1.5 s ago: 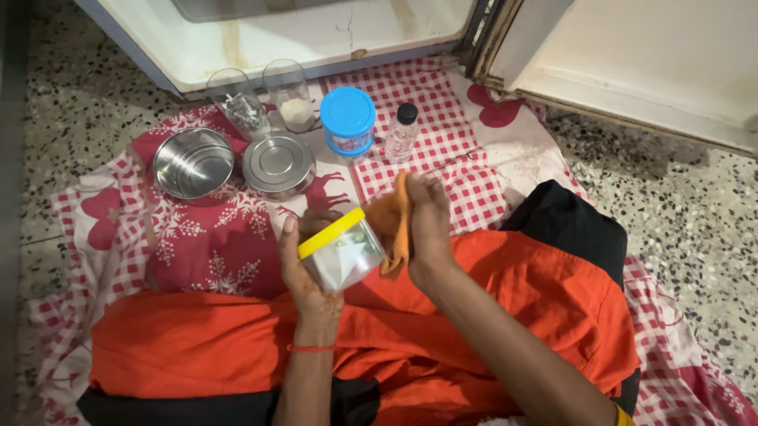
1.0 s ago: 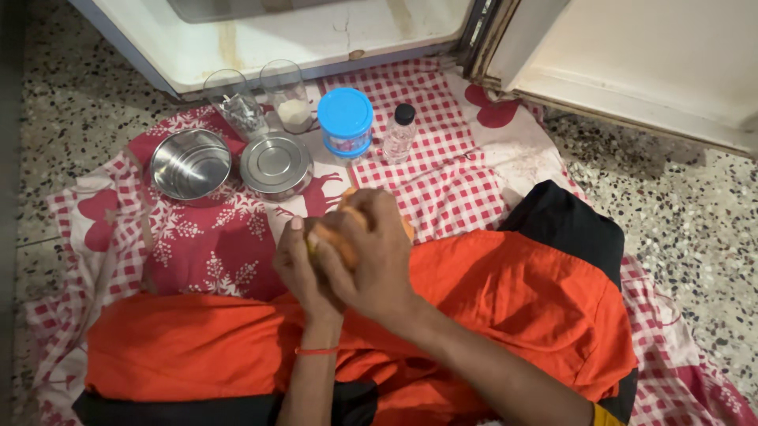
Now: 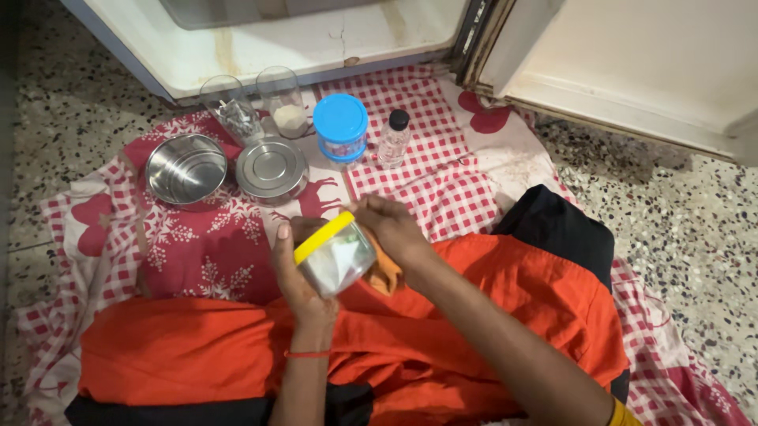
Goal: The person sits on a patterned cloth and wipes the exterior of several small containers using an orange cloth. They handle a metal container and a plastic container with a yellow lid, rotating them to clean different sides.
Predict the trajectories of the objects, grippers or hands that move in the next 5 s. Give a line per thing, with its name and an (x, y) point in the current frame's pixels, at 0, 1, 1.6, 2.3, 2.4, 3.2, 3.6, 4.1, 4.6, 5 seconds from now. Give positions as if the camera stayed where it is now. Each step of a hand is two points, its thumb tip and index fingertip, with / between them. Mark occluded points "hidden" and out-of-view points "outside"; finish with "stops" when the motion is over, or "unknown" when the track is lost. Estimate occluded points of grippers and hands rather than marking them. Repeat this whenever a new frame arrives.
small plastic container with yellow lid: (336, 256) (345, 255) (335, 255) (357, 232) (335, 247) (346, 243) (340, 244) (333, 244) (330, 246) (337, 250)
orange cloth: (383, 265) (385, 261) (353, 231) (369, 229) (372, 229) (403, 217) (347, 237) (373, 229) (344, 233) (384, 271)
left hand: (282, 233)/(312, 230) (295, 229)/(323, 230) (292, 227)/(317, 232) (349, 226)/(355, 224) (319, 220)/(332, 228) (301, 217)/(321, 238) (309, 222)/(331, 236) (275, 229)/(321, 220) (290, 220)/(327, 242) (274, 234)/(290, 217)
right hand: (347, 205)/(347, 218) (359, 199)/(351, 209) (338, 236)/(339, 217) (372, 196)/(373, 186) (342, 233)/(343, 208) (424, 180)/(421, 171) (330, 241)/(330, 213) (378, 202)/(376, 189) (321, 239)/(321, 214) (389, 214)/(366, 220)

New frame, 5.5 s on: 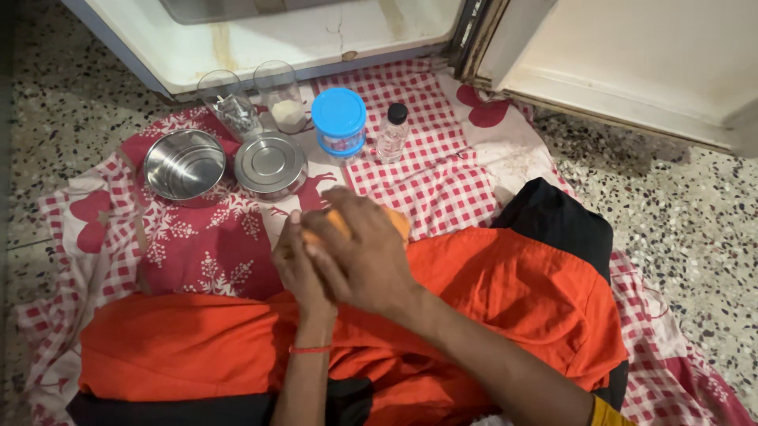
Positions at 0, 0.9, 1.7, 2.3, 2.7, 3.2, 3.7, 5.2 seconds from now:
orange cloth: (351, 226) (342, 216) (378, 223) (381, 251) (375, 236) (375, 264) (373, 228) (384, 232)
left hand: (289, 221)/(316, 226) (286, 223)/(317, 220) (315, 219)/(328, 217) (295, 222)/(324, 222) (295, 237)/(319, 232) (276, 221)/(299, 216) (286, 225)/(309, 230) (284, 216)/(310, 215)
right hand: (314, 246)/(308, 212) (322, 224)/(322, 194) (335, 214)/(341, 193) (357, 188)/(338, 201) (292, 257)/(294, 218) (359, 199)/(340, 215) (295, 255)/(287, 218) (392, 185)/(361, 183)

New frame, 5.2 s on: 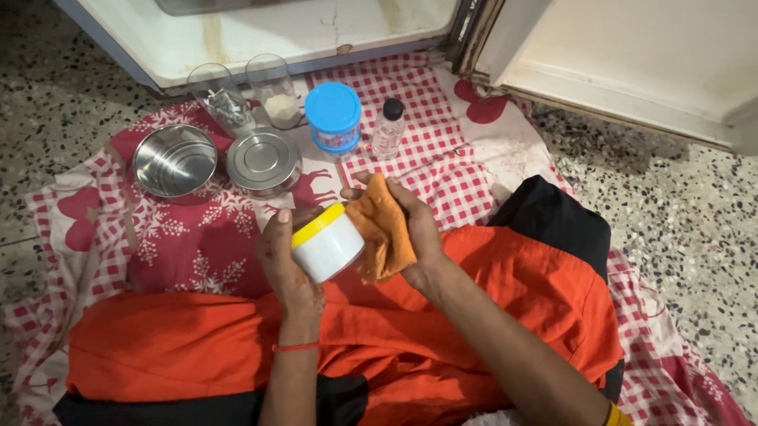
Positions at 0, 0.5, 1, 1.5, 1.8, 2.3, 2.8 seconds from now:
small plastic container with yellow lid: (327, 243) (332, 246) (337, 249) (317, 240) (317, 241) (321, 237) (358, 220)
orange cloth: (383, 230) (369, 220) (373, 248) (348, 237) (374, 241) (333, 212) (388, 200)
left hand: (280, 213)/(307, 212) (295, 216)/(309, 234) (297, 216)/(321, 220) (277, 219)/(299, 222) (268, 216)/(290, 220) (280, 212)/(307, 206) (363, 267)/(349, 197)
right hand: (391, 182)/(360, 180) (308, 249)/(305, 222) (364, 192)/(337, 204) (321, 248)/(314, 214) (388, 195)/(363, 190) (326, 208)/(333, 181) (377, 169)/(375, 155)

